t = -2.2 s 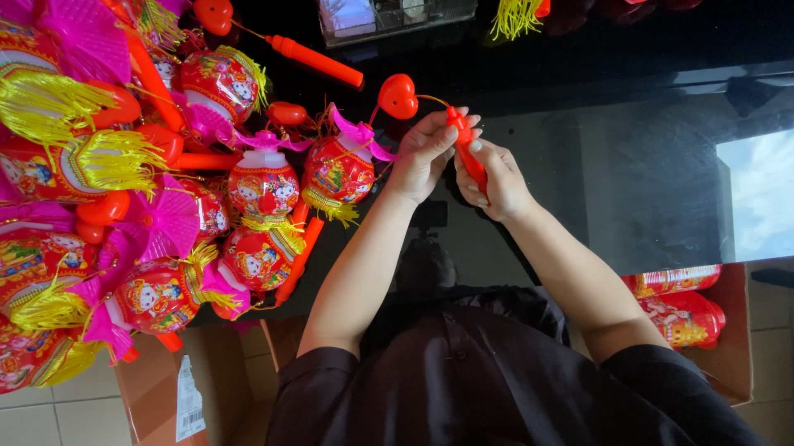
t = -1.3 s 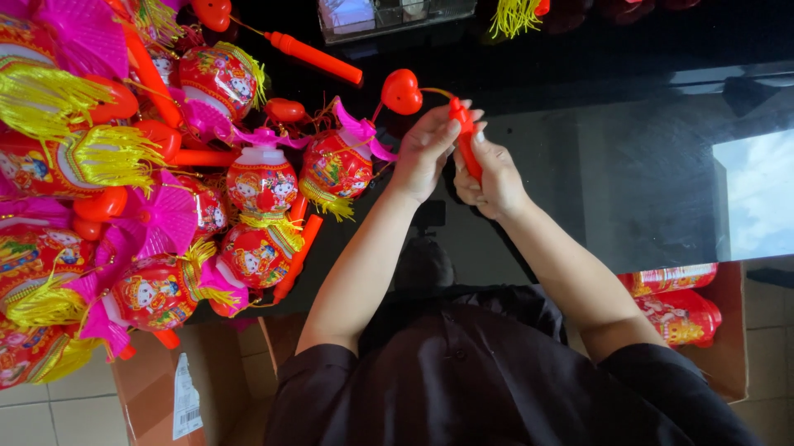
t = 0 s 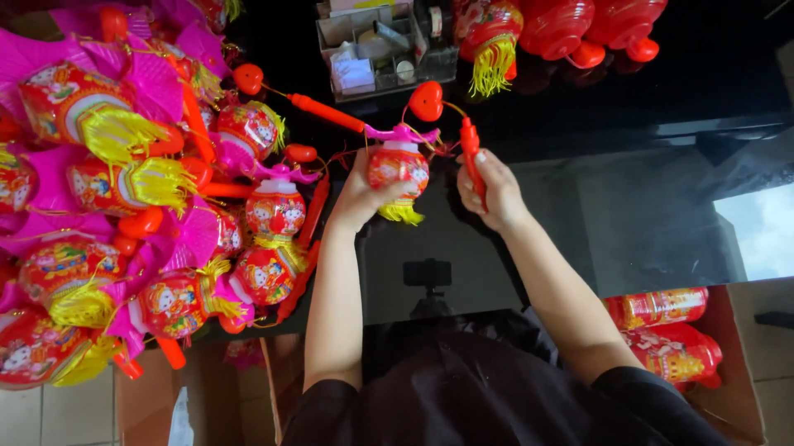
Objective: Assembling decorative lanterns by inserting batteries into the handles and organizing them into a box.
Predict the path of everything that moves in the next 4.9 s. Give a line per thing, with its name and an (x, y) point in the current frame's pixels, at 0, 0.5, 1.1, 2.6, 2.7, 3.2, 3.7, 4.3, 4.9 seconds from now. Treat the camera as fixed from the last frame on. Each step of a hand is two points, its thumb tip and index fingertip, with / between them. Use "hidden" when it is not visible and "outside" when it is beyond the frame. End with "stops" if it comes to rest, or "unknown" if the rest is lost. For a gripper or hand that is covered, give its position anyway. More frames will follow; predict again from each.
small red lantern with pink roof and yellow tassel: (398, 171) (404, 175) (403, 173) (407, 173) (406, 173) (412, 190) (410, 232) (415, 240) (408, 210)
red plastic lantern handle: (473, 159) (466, 167) (462, 171) (463, 177) (462, 177) (476, 195) (465, 217) (471, 211) (466, 208)
left hand: (419, 190)/(395, 149) (396, 183)/(405, 155) (393, 178)/(404, 156) (400, 174)/(402, 155) (403, 175)/(403, 156) (421, 233)/(401, 170) (412, 261)/(420, 269) (416, 261)/(408, 214) (416, 234)/(413, 199)
right hand: (479, 154)/(462, 158) (470, 158)/(452, 168) (466, 161)/(449, 176) (467, 160)/(447, 166) (466, 160)/(445, 167) (461, 210)/(466, 180) (472, 252)/(459, 244) (474, 235)/(464, 214) (471, 190)/(459, 190)

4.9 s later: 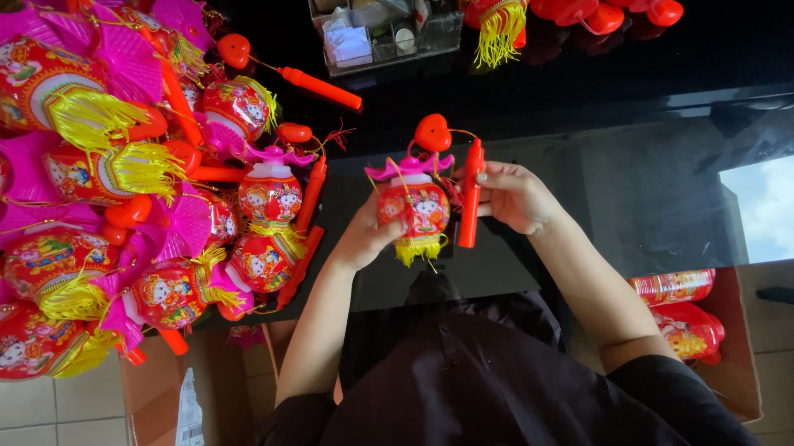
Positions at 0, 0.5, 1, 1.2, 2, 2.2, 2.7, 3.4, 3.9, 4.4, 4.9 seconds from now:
small red lantern with pink roof and yellow tassel: (413, 207) (390, 177) (354, 175) stops
red plastic lantern handle: (471, 195) (470, 157) (475, 144) (475, 155) (466, 162) (463, 155) (463, 153) (464, 153) (466, 157) (453, 181) (452, 186)
left hand: (420, 225)/(416, 187) (401, 193)/(362, 169) (474, 153)/(469, 146) (456, 137)/(470, 126) (431, 133)/(452, 125) (430, 131)/(450, 123) (427, 129)/(446, 120) (424, 128)/(443, 120) (426, 130)/(446, 123) (413, 128)/(431, 126) (418, 127)/(439, 127)
right hand: (478, 175)/(465, 175) (467, 151)/(460, 150) (478, 163)/(476, 141) (476, 166)/(478, 146) (473, 181)/(485, 172) (481, 171)/(493, 185) (473, 172)/(484, 165) (474, 176)/(491, 170) (468, 178)/(484, 164) (454, 198)/(458, 189) (451, 198)/(450, 179)

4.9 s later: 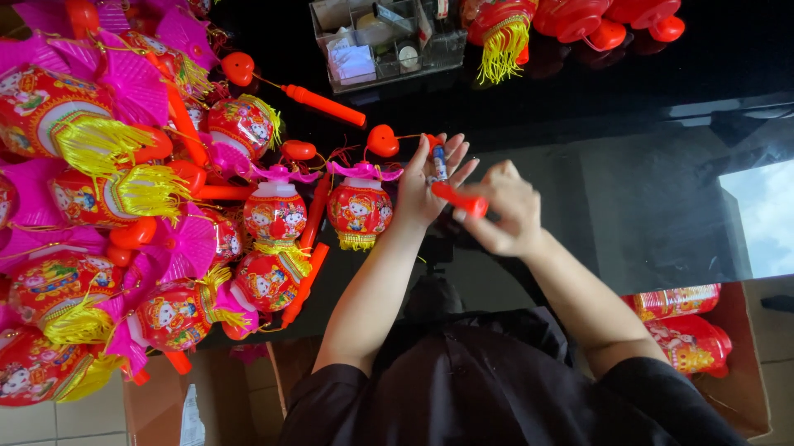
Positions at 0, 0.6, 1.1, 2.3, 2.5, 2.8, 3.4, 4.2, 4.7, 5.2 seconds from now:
red plastic lantern handle: (459, 199) (522, 130) (442, 174) (491, 193) (470, 184) (453, 177) (458, 185) (466, 180) stops
pair of blue and white batteries: (438, 164) (439, 169) (438, 159) (457, 125) stops
left hand: (422, 138)/(443, 137) (428, 139)/(450, 138) (425, 144)/(444, 134) (429, 146)/(440, 132) (424, 146)/(437, 134) (421, 146)/(437, 135) (429, 149)/(439, 137) stops
right hand: (458, 212)/(457, 193) (541, 80)/(537, 91) (439, 181)/(443, 150) (474, 200)/(477, 176) (464, 205)/(466, 191) (457, 201)/(456, 193) (459, 203)/(473, 190) (467, 194)/(477, 183) (467, 190)/(480, 190) (460, 192)/(479, 189)

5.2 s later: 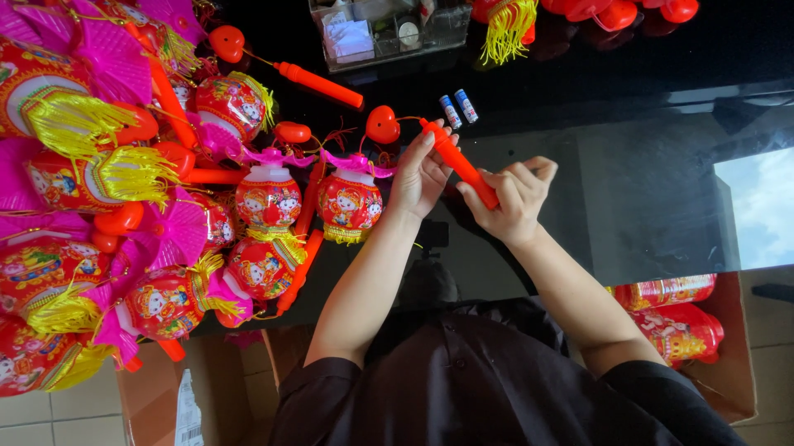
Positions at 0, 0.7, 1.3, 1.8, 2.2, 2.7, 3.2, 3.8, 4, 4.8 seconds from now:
small red lantern with pink roof and yellow tassel: (350, 199) (350, 199) (350, 199) (350, 199) (350, 199) (350, 199) (350, 199) (350, 199) (350, 199) (245, 322)
red plastic lantern handle: (464, 167) (464, 172) (464, 173) (464, 168) (467, 171) (472, 173) (465, 175) (473, 171) (478, 168) (277, 288)
left hand: (431, 138)/(440, 123) (430, 138)/(442, 124) (434, 139)/(445, 125) (434, 137)/(445, 124) (436, 138)/(447, 126) (439, 140)/(450, 129) (439, 140)/(452, 130) (442, 139)/(451, 128) (449, 141)/(456, 133) (355, 394)/(273, 290)
right hand: (461, 180)/(481, 177) (457, 183)/(487, 190) (462, 186)/(481, 183) (466, 189)/(479, 181) (462, 193)/(470, 170) (464, 188)/(483, 173) (471, 195)/(467, 181) (469, 187)/(473, 168) (478, 181)/(483, 160) unknown

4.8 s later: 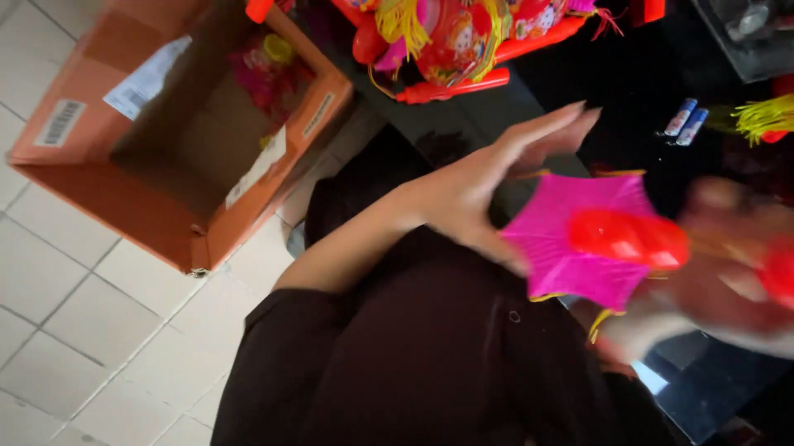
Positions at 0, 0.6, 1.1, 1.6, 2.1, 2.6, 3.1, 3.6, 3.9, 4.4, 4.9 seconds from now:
small red lantern with pink roof and yellow tassel: (400, 141) (274, 162) (300, 153) (337, 136) (337, 136) hidden hidden hidden hidden hidden hidden
red plastic lantern handle: (462, 136) (255, 100) hidden hidden hidden hidden hidden hidden hidden hidden hidden
small red lantern with pink roof and yellow tassel: (536, 15) (536, 15) (536, 15) (536, 15) (607, 21) outside (698, 139) (694, 92) (697, 90) (693, 93) (669, 97)
left hand: (525, 279)/(567, 124) (237, 158)/(254, 144) (316, 166)/(303, 162) (415, 130)/(412, 113) (507, 107)/(486, 69) (704, 153)/(745, 93) (632, 164)/(705, 112) (654, 124)/(702, 51) (665, 131)/(714, 41) (666, 136)/(707, 44) (618, 137)/(678, 55)

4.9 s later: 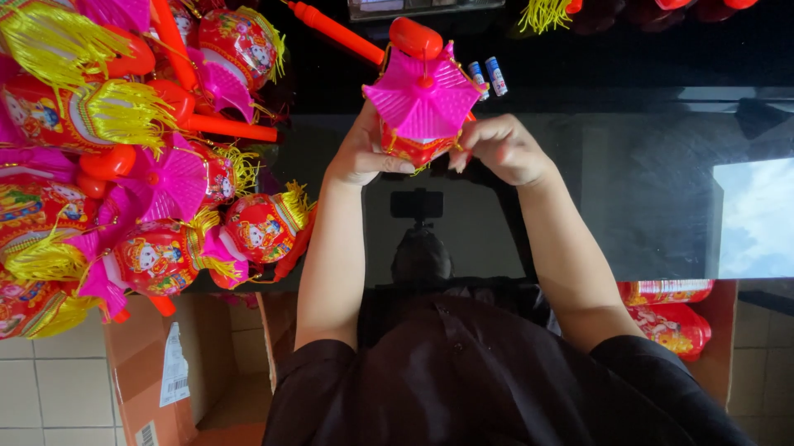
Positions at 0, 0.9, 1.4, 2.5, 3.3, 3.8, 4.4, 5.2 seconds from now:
small red lantern with pink roof and yellow tassel: (422, 121) (432, 123) (426, 131) (489, 125) (427, 155) (387, 125) (392, 108) (394, 100)
left hand: (411, 171)/(402, 90) (420, 169)/(423, 103) (405, 178)/(414, 96) (444, 159)/(452, 155) (435, 198)/(431, 99) (368, 130)/(384, 83) (382, 120)/(377, 70) (388, 112)/(372, 68)
right hand: (499, 151)/(464, 148) (504, 87)/(514, 65) (544, 86)/(523, 65) (493, 86)/(477, 80) (481, 88)/(459, 87) (430, 146)/(445, 77) (439, 180)/(414, 156) (429, 168)/(405, 188)

